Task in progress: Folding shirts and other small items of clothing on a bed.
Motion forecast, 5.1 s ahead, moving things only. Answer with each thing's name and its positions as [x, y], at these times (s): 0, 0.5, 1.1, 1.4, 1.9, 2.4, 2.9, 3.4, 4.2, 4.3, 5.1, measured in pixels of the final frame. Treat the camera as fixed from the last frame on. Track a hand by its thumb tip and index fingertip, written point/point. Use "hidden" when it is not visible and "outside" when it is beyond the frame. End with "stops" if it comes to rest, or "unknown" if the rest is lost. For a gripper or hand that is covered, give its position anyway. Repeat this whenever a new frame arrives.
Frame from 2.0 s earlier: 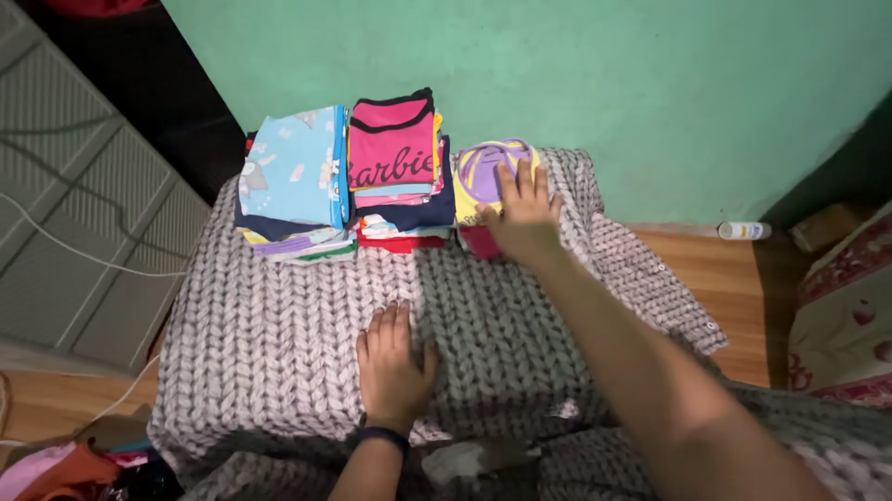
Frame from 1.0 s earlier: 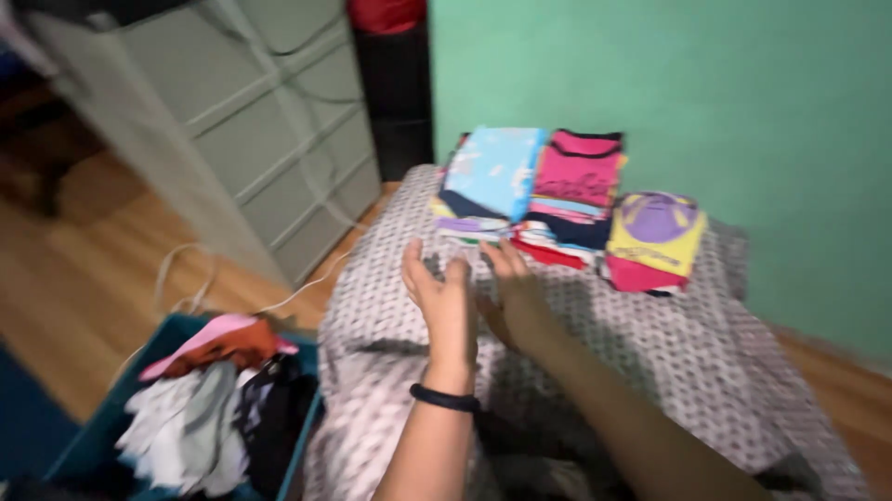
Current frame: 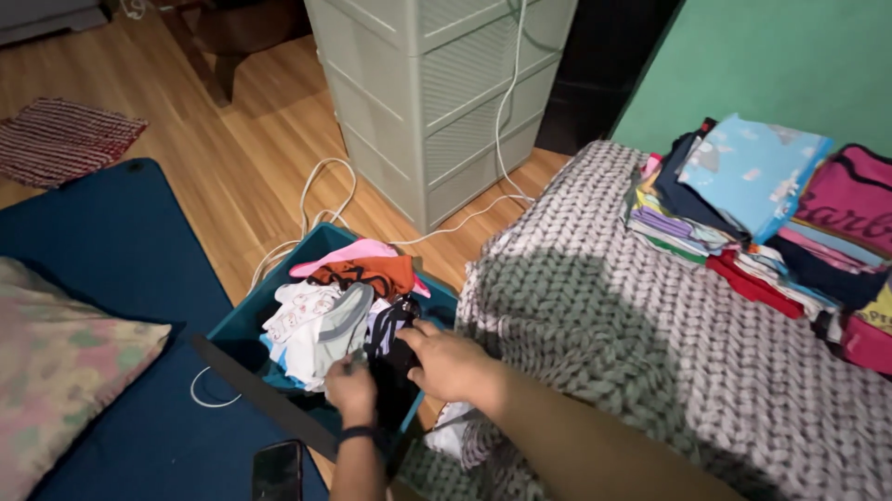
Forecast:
pale grey-green T-shirt with blue car print: [341, 331] [337, 319] [397, 280] [483, 256] [748, 279] [869, 380] outside outside outside outside outside
left hand: [358, 360]/[349, 358] [337, 342]/[333, 354] [395, 286]/[398, 267] [496, 314]/[456, 277] [697, 289]/[671, 298] outside [805, 340]/[804, 323] [759, 265]/[749, 261] outside outside/[885, 353] [876, 442]/[854, 419]
right hand: [414, 376]/[403, 330] [409, 378]/[401, 340] [408, 324]/[405, 309] [515, 242]/[503, 240] [836, 265]/[793, 246] [876, 370]/[874, 342] outside outside outside outside outside

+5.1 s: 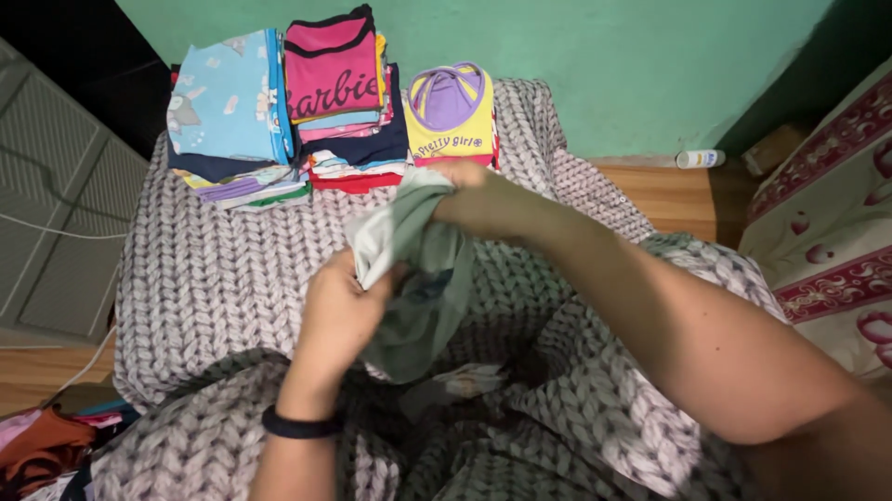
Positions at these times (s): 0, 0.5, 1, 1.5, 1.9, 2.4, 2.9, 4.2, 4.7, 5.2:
pale grey-green T-shirt with blue car print: [415, 278] [396, 270] [403, 275] [404, 295] [405, 281] [408, 283] [401, 274] [376, 290] [405, 276] [385, 276]
left hand: [393, 270]/[385, 260] [388, 257]/[344, 205] [356, 238]/[364, 218] [340, 250]/[315, 215] [374, 258]/[351, 222] [385, 269]/[342, 240] [352, 245]/[361, 222] [331, 238]/[372, 222] [400, 279]/[405, 233] [362, 245]/[372, 218]
right hand: [432, 216]/[403, 198] [416, 223]/[398, 211] [416, 226]/[406, 198] [391, 271]/[400, 239] [398, 239]/[391, 233] [397, 230]/[409, 207] [409, 230]/[414, 215] [395, 227]/[373, 205] [413, 181]/[405, 173] [412, 185]/[417, 173]

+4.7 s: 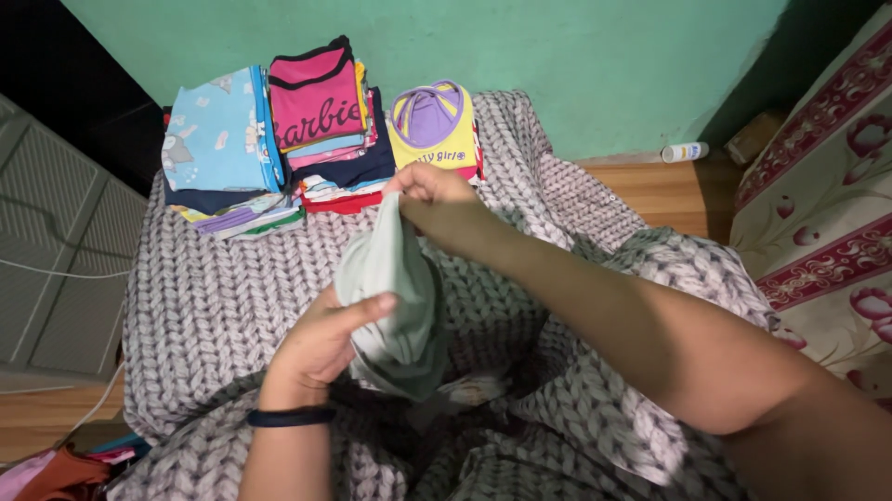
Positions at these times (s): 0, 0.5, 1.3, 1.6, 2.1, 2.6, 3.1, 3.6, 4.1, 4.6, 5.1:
pale grey-green T-shirt with blue car print: [394, 295] [376, 297] [370, 295] [365, 295] [390, 261] [409, 297] [418, 287] [396, 294] [403, 294] [422, 284] [407, 304]
left hand: [388, 298]/[392, 253] [349, 268]/[359, 241] [344, 257]/[355, 226] [339, 258]/[341, 221] [366, 277]/[353, 260] [364, 285]/[364, 253] [349, 271]/[352, 255] [352, 264]/[341, 251] [351, 269]/[353, 242] [375, 270]/[379, 253] [348, 260]/[382, 241]
right hand: [395, 202]/[388, 195] [396, 206]/[400, 194] [380, 236]/[397, 224] [375, 251]/[394, 243] [431, 134]/[424, 138] [440, 249]/[408, 181] [413, 259]/[411, 252] [402, 304]/[401, 293] [399, 289]/[405, 231] [404, 229]/[381, 237] [401, 246]/[400, 221]

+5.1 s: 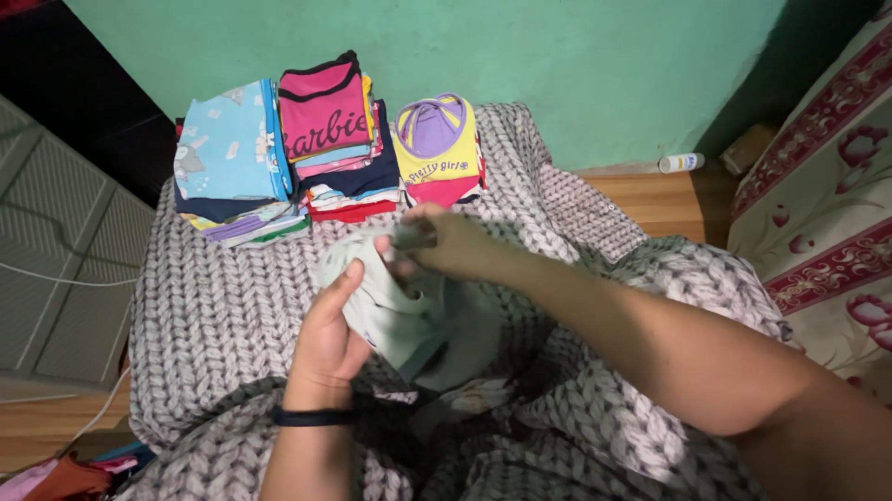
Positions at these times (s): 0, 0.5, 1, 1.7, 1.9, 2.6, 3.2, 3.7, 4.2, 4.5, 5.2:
pale grey-green T-shirt with blue car print: [411, 309] [400, 314] [398, 308] [399, 273] [404, 258] [453, 266] [460, 318] [443, 268] [446, 252] [469, 239] [532, 260]
left hand: [354, 265]/[387, 247] [338, 263]/[367, 243] [350, 260]/[364, 242] [296, 259]/[315, 238] [262, 260]/[289, 244] [283, 263]/[310, 260] [378, 272]/[385, 267] [355, 285]/[357, 265] [311, 313]/[327, 297] [365, 308]/[355, 295] [530, 445]/[511, 426]
right hand: [405, 252]/[404, 228] [421, 294]/[385, 280] [403, 259]/[402, 242] [458, 141]/[459, 145] [484, 116]/[482, 121] [511, 142]/[514, 141] [398, 290]/[398, 260] [471, 160]/[459, 156] [549, 63]/[527, 73] [589, 44]/[569, 50] [577, 74]/[569, 76]

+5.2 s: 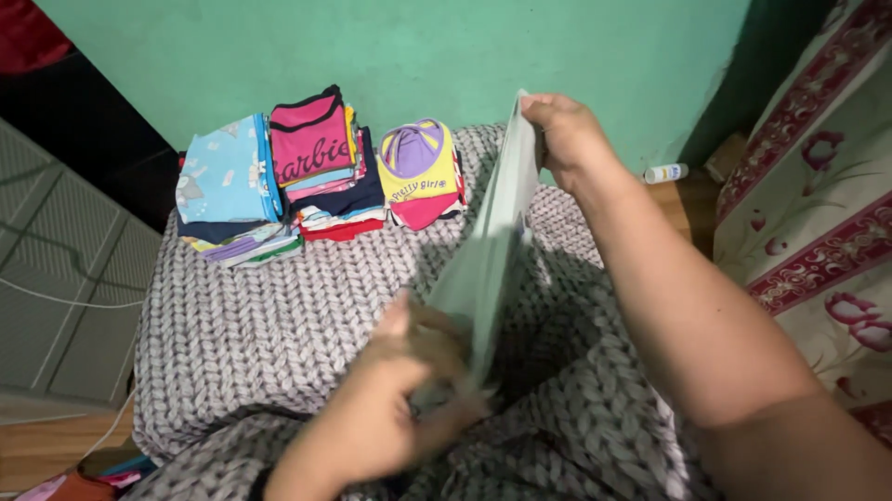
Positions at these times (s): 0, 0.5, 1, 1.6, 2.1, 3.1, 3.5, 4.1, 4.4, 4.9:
pale grey-green T-shirt with blue car print: [485, 264] [439, 235] [459, 300] [482, 260] [418, 234] [370, 294] [368, 317] [370, 310] [370, 302] [378, 302]
left hand: [472, 425]/[452, 406] [284, 257]/[266, 224] [409, 245]/[406, 236] [420, 335]/[409, 326] [226, 217]/[240, 192] [277, 380]/[291, 344] [296, 433]/[289, 404] [285, 346]/[275, 363] [312, 312]/[296, 301] [349, 327]/[316, 294]
right hand: [527, 100]/[522, 102] [568, 75]/[556, 81] [464, 217]/[450, 165] [511, 146]/[514, 139] [561, 110]/[557, 113] [495, 284]/[487, 275] [500, 318]/[500, 297] [429, 278]/[427, 271] [409, 269]/[411, 233] [431, 290]/[436, 261]

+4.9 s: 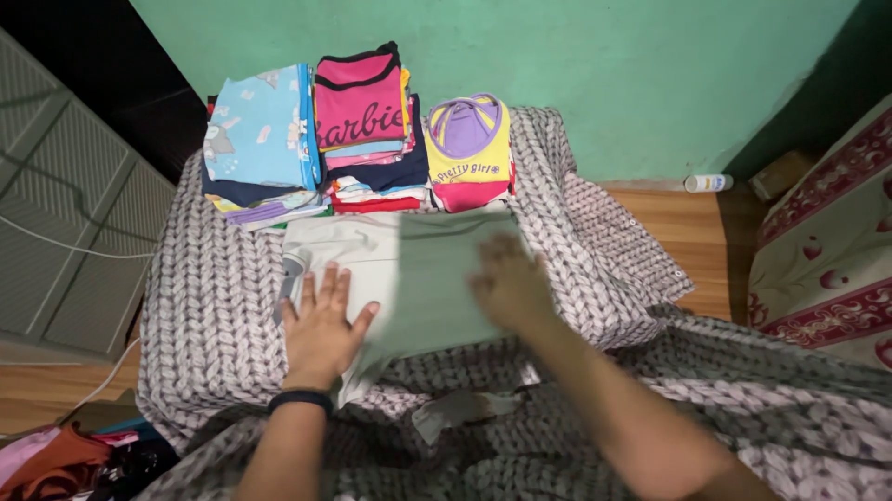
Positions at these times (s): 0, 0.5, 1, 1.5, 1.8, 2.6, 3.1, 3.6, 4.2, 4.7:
pale grey-green T-shirt with blue car print: [407, 285] [407, 285] [407, 285] [403, 285] [376, 210] [405, 293] [409, 290] [409, 301] [403, 293] [412, 290]
left hand: [378, 310]/[344, 269] [433, 333]/[424, 289] [318, 390]/[326, 326] [309, 354]/[307, 321] [223, 256]/[228, 213] [312, 384]/[314, 368] [311, 329]/[303, 338] [303, 365]/[290, 367] [291, 289]/[277, 282] [414, 335]/[404, 299]
right hand: [469, 282]/[476, 251] [446, 327]/[440, 292] [532, 335]/[509, 305] [524, 276]/[518, 274] [538, 174]/[526, 161] [537, 297]/[530, 288] [524, 271]/[528, 243] [475, 309]/[476, 272] [475, 307]/[476, 271] [426, 339]/[421, 302]

